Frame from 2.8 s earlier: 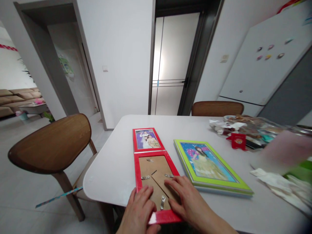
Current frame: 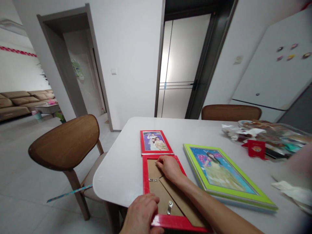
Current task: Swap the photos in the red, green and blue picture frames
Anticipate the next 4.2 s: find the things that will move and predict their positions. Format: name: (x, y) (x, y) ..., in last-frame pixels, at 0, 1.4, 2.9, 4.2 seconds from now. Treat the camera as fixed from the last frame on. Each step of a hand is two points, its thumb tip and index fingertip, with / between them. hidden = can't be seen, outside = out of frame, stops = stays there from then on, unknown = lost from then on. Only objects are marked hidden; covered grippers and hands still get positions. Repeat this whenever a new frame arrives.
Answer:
large red frame with couple photo: (169, 189) (166, 185) (225, 168) (226, 171)
small red frame with purple photo: (155, 142) (155, 142) (157, 141) (150, 178)
left hand: (160, 233)/(161, 212) outside/(164, 214) (174, 162)/(169, 149) (139, 202)/(127, 182)
right hand: (159, 161)/(158, 164) (178, 223)/(169, 215) (236, 161)/(232, 156) (162, 198)/(157, 183)

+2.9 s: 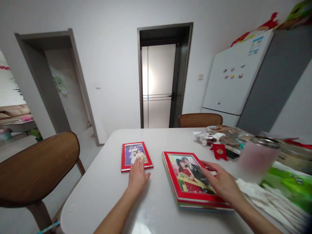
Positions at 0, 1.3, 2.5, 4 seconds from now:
small red frame with purple photo: (136, 155) (125, 198) (133, 202) (133, 201)
left hand: (151, 176)/(147, 163) (111, 231)/(101, 208) outside/(123, 229) (124, 231)/(121, 202)
right hand: (199, 168)/(197, 163) (136, 221)/(133, 203) (146, 188)/(143, 192) (139, 203)/(136, 189)

